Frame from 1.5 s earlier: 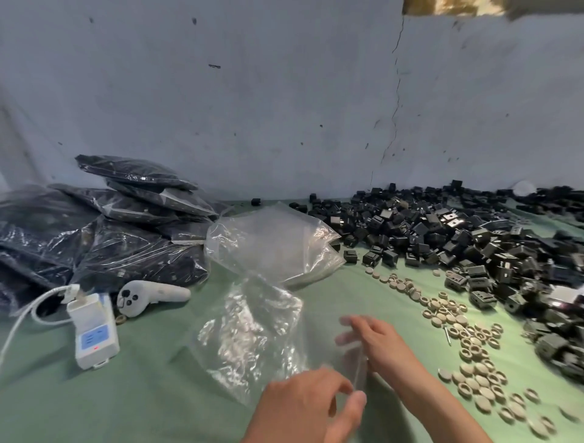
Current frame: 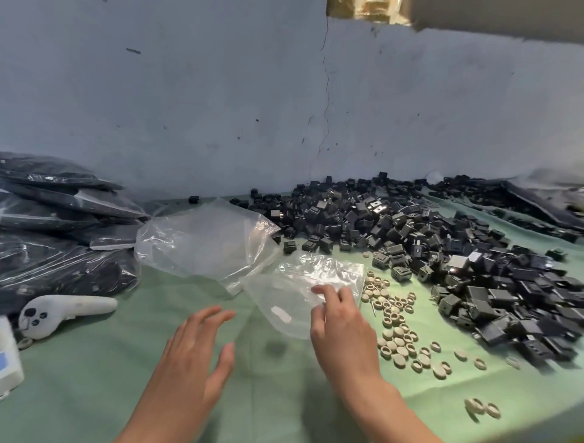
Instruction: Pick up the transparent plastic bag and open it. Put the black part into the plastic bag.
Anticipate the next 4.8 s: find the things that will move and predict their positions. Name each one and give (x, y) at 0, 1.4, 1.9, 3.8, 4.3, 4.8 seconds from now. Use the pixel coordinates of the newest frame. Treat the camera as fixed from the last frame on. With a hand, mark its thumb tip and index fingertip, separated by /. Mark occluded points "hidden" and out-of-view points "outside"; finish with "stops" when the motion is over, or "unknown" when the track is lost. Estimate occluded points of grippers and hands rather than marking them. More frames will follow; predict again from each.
transparent zip bag: (306, 292) (360, 227) (285, 294) (320, 331) (307, 343) (273, 376)
left hand: (232, 351)/(235, 322) (296, 260)/(287, 257) (223, 325)/(214, 339) unknown
right hand: (319, 300)/(314, 282) (368, 245)/(369, 237) (269, 320)/(280, 337) (227, 371)/(213, 331) (242, 372)/(224, 342) (305, 302)/(306, 279)

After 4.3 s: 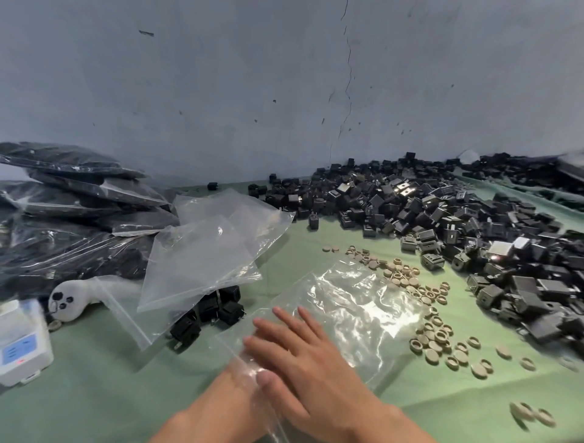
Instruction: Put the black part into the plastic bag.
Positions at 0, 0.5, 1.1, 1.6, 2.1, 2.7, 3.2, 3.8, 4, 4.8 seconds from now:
transparent zip bag: (328, 336) (293, 369) (276, 383) (280, 374) (280, 371) (277, 372) (288, 364) (293, 372) (292, 371) (300, 374)
black plug housing: hidden hidden (303, 311) (309, 306) (310, 299) (321, 288) (318, 294) stops
right hand: (259, 366)/(241, 333) (326, 292)/(328, 267) (344, 318)/(346, 302) (333, 304)/(328, 301) (338, 302)/(330, 289) (339, 304)/(332, 300) (340, 302)/(335, 297) (347, 298)/(343, 294) (343, 296)/(339, 295) (260, 357)/(216, 340)

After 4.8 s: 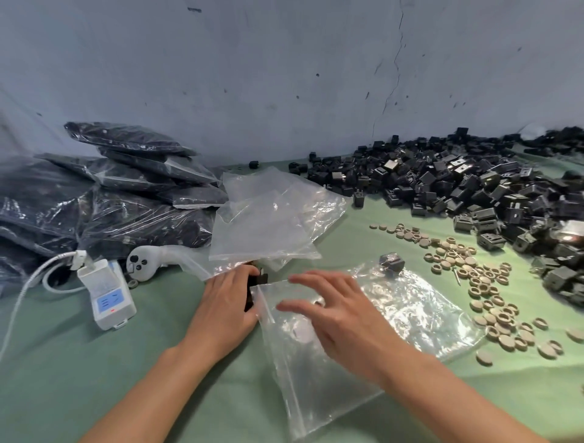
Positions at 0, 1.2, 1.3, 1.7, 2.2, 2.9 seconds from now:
transparent zip bag: (360, 338) (333, 355) (333, 340) stops
black plug housing: (255, 283) (324, 310) (331, 312) (377, 295) (390, 278) (396, 272)
right hand: (319, 321)/(281, 302) (329, 272)/(310, 253) (382, 250)/(370, 238) (408, 272)/(394, 266) (405, 276)/(402, 273) (401, 276)/(401, 276)

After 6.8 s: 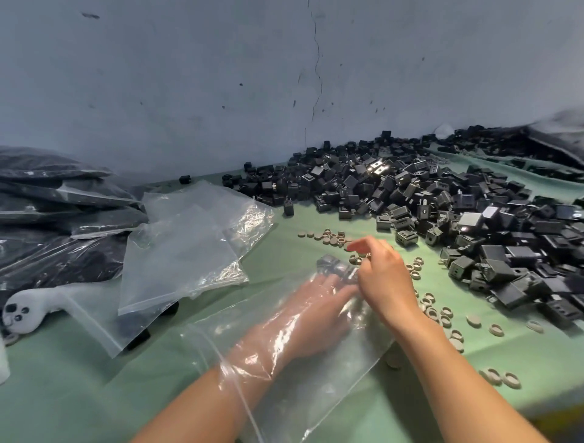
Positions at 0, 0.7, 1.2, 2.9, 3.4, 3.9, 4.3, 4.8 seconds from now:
transparent zip bag: (292, 352) (275, 325) (274, 324) (290, 324) (280, 345) (268, 359) (275, 354) (269, 349)
black plug housing: (352, 277) hidden hidden (341, 295) stops
black plug housing: hidden (157, 309) (158, 304) hidden hidden (346, 329) (363, 316) (357, 305)
left hand: (345, 310)/(356, 292) (131, 353)/(119, 323) (174, 310)/(155, 279) (224, 359)/(236, 328) unknown
right hand: (367, 262)/(348, 246) (324, 287)/(326, 272) (313, 270)/(313, 257) (223, 329)/(194, 319) (199, 353)/(167, 342) (311, 250)/(291, 240) (372, 310)/(355, 283) (365, 312)/(355, 289)

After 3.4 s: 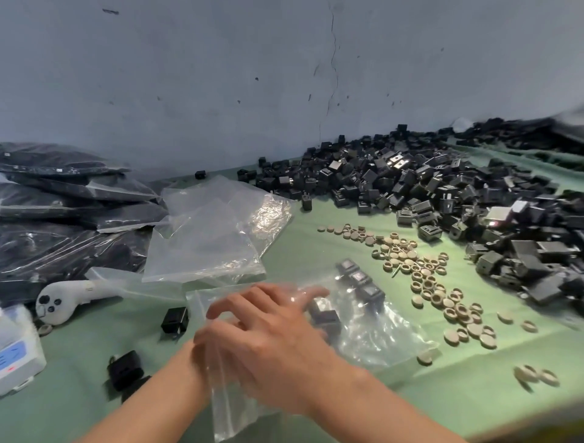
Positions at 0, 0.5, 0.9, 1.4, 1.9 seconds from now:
transparent zip bag: (315, 338) (299, 352) (304, 347) (298, 342) (291, 311)
black plug housing: hidden (378, 323) (396, 310) (385, 300) (371, 298)
right hand: (236, 344)/(204, 333) (341, 244)/(320, 234) (400, 305)/(381, 278) (393, 307)/(381, 284) (380, 303)/(379, 294)

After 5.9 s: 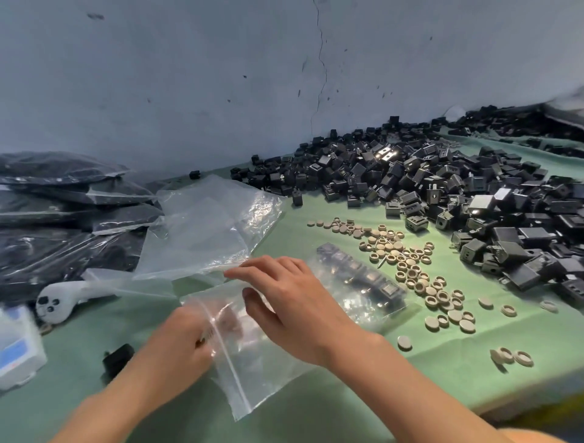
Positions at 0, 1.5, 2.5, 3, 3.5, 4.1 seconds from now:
transparent zip bag: hidden (281, 331) (274, 330) (276, 331) (273, 339) (275, 346)
black plug housing: hidden (204, 352) (96, 323) (155, 326) (208, 319) (261, 312)

